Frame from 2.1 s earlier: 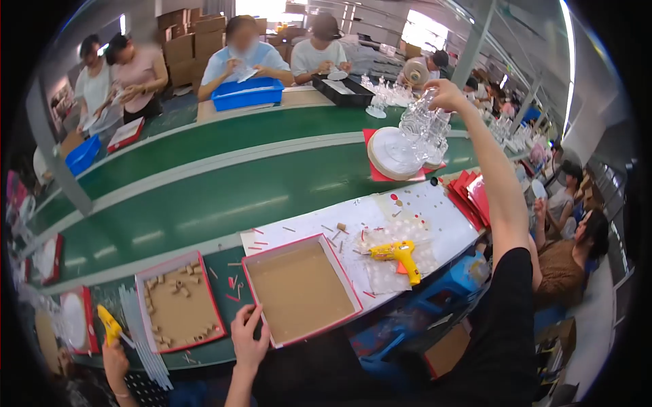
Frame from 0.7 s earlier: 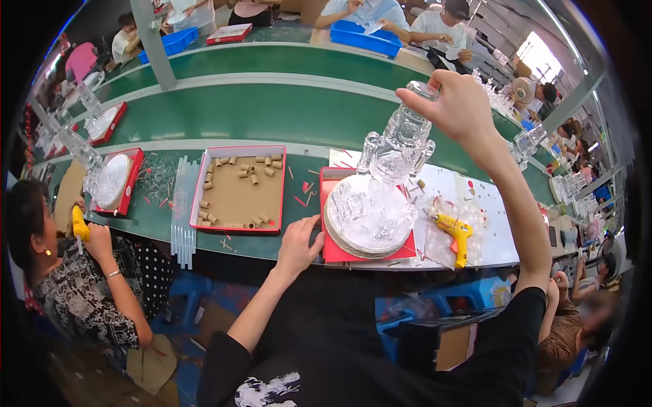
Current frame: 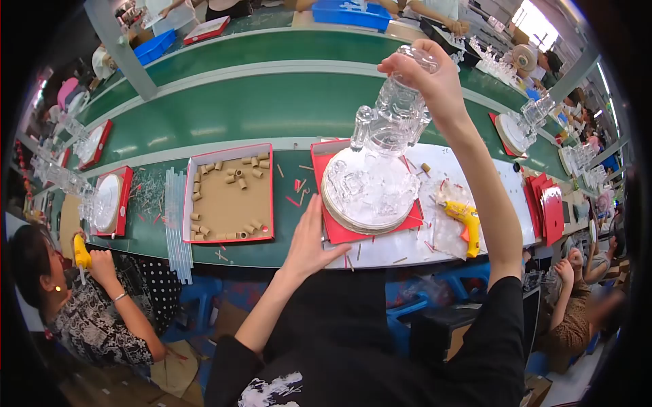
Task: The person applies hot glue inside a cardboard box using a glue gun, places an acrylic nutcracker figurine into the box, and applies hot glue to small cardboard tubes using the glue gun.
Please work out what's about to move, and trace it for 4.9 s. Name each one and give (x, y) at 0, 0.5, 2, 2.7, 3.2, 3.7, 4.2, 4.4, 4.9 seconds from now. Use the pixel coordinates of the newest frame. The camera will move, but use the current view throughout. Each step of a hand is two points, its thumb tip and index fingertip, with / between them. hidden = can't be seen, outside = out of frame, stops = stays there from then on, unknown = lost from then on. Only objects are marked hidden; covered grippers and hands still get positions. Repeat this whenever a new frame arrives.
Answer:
clear acrylic nutcracker figurine on round white base: (385, 148) (382, 134) (374, 182) (374, 176) (380, 172) (380, 172) (380, 172) (380, 172) (397, 272)
shallow red cardboard box: (365, 193) (365, 186) (353, 222) (361, 222) (359, 211) (361, 209) (364, 206) (366, 204) (356, 262)
left hand: (343, 240)/(320, 198) (352, 229)/(325, 189) (343, 179)/(347, 171) (346, 176)/(345, 167) (338, 284)/(325, 272) (343, 283)/(331, 271) (342, 276)/(332, 272) (345, 275)/(335, 271) (289, 271)/(304, 262)
right hand: (394, 57)/(402, 54) (399, 51)/(406, 45) (365, 182)/(358, 163) (369, 176)/(361, 156) (408, 248)/(404, 237) (403, 258)/(397, 241) (442, 190)/(438, 178) (418, 138)/(421, 109) (527, 321)/(536, 219)

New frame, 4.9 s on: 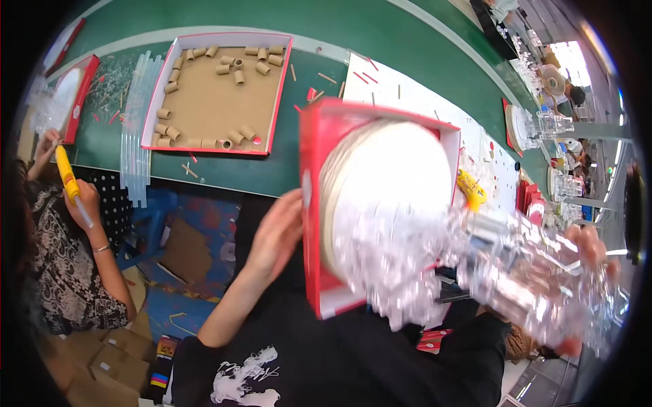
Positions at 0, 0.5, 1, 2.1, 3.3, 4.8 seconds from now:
clear acrylic nutcracker figurine on round white base: (448, 244) (432, 303) (441, 201) (433, 105) stops
shallow red cardboard box: (372, 209) (356, 268) (357, 193) (374, 131) stops
yellow hot glue gun: (471, 189) (471, 189) (471, 189) (471, 194) (477, 193) (434, 228)
small brown cardboard tube: (248, 132) (248, 132) (248, 132) (248, 132) (246, 132) (361, 185)
left hand: (287, 205)/(304, 195) (285, 213)/(327, 204) (243, 219)/(307, 212) (438, 313)/(489, 289) (244, 130)/(250, 115) (382, 186)/(370, 171)
right hand: (574, 337)/(606, 260) (525, 398)/(588, 272) (591, 220)/(576, 154) (473, 209)/(475, 210) (481, 211)/(469, 210) (444, 253)/(428, 222)

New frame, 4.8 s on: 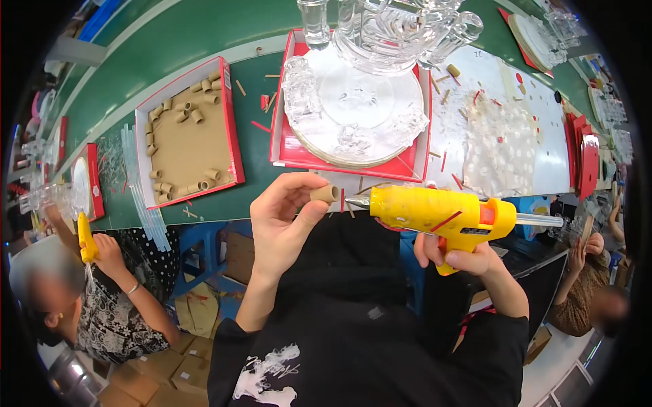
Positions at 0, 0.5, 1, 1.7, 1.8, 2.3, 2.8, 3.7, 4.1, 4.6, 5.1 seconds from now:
small brown cardboard tube: (324, 193) (330, 200) (331, 202) (333, 206) (334, 206) (335, 209) stops
left hand: (325, 200)/(320, 178) (329, 207)/(330, 186) unknown
right hand: (449, 261)/(421, 221) (447, 260)/(430, 245) (447, 260)/(417, 223) (448, 263)/(418, 235) (449, 262)/(420, 236) (448, 258)/(435, 249) (451, 258)/(439, 259) (447, 260)/(438, 257) (446, 259)/(439, 257) (448, 256)/(443, 258) (450, 257)/(427, 242)

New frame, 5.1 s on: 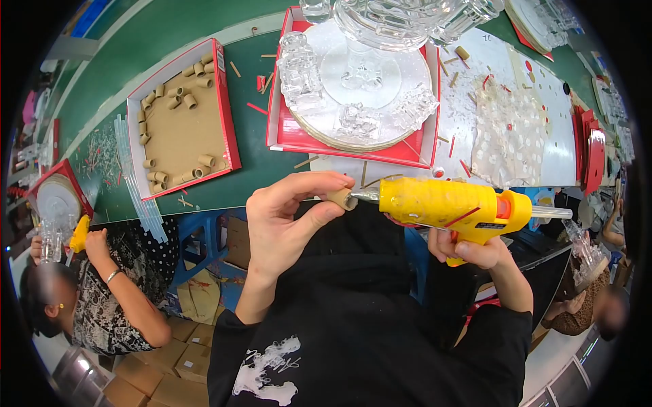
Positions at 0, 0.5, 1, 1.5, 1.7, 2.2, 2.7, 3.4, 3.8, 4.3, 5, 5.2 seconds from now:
yellow hot glue gun: (457, 209) (458, 207) (459, 209) (547, 148) (519, 124) (502, 112) stops
small brown cardboard tube: (342, 197) (339, 194) (340, 192) (327, 190) (323, 203) (398, 219) (490, 158) hidden hidden (463, 150) (446, 148) (445, 148)
left hand: (341, 208)/(337, 181) (335, 202)/(332, 178) (336, 202)/(333, 172) (327, 203)/(325, 171) (327, 214)/(322, 187) (401, 233)/(396, 209) (428, 196)/(440, 172) (432, 172)/(435, 158) (432, 170)/(433, 155) (424, 156)/(430, 137) stops
right hand: (461, 251)/(436, 234) (460, 251)/(434, 229) (457, 251)/(445, 240) (536, 183)/(516, 166) (523, 133)/(508, 132) (455, 218)/(441, 190) (499, 161)/(487, 156) (500, 133)/(490, 132) (491, 131)/(479, 127) (469, 154)/(465, 135) (453, 157)/(451, 138) (452, 159)/(451, 140)

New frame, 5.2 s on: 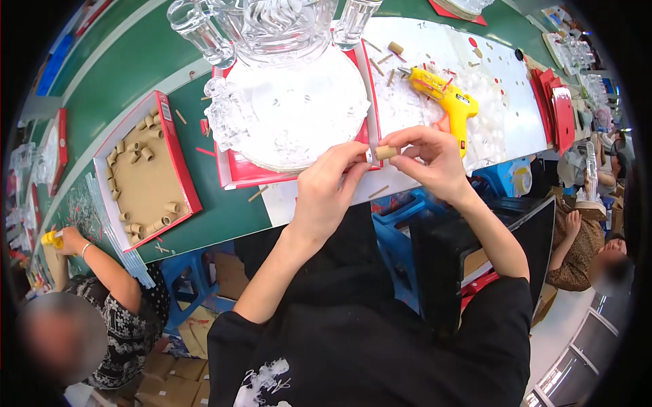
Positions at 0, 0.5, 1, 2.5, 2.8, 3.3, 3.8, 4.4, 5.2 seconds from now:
yellow hot glue gun: (448, 98) (448, 98) (448, 98) (448, 98) (448, 98) (448, 98) (448, 98) (461, 102) (455, 169)
small brown cardboard tube: (385, 152) (384, 154) hidden (380, 159) (380, 160) (380, 160) (379, 160) (359, 157) (358, 155)
small white round cap: (369, 156) (370, 157) hidden (368, 161) (368, 162) (368, 162) (367, 161) (347, 162) (345, 158)

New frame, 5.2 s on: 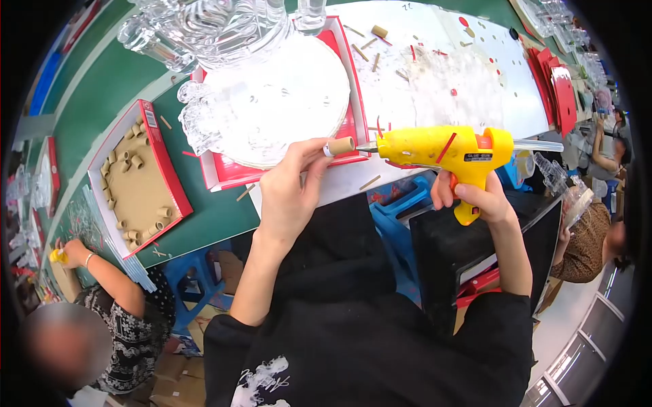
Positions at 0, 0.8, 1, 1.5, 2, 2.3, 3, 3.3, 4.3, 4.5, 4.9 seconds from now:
yellow hot glue gun: (448, 155) (444, 152) (444, 151) (447, 148) (446, 147) (446, 147) (446, 153) (446, 153) (442, 155) (447, 145) (468, 124)
small white round cap: (328, 150) (328, 150) (327, 150) (327, 152) (327, 153) (327, 152) (327, 152) (329, 151) (332, 147) (332, 147) (345, 151)
left hand: (326, 157)/(323, 139) (325, 156)/(322, 140) (326, 157)/(323, 141) (327, 163)/(325, 141) (326, 159)/(324, 141) (326, 158)/(323, 140) (325, 157)/(321, 141) (327, 157)/(322, 140) (334, 158)/(323, 141) (334, 158)/(324, 139) (349, 159)/(339, 145)
right hand: (459, 191)/(441, 170) (451, 186)/(438, 177) (451, 187)/(439, 177) (445, 178)/(435, 167) (446, 185)/(435, 169) (446, 183)/(435, 167) (449, 187)/(438, 173) (449, 187)/(437, 174) (440, 188)/(434, 173) (443, 177)/(440, 162) (456, 146)/(453, 138)

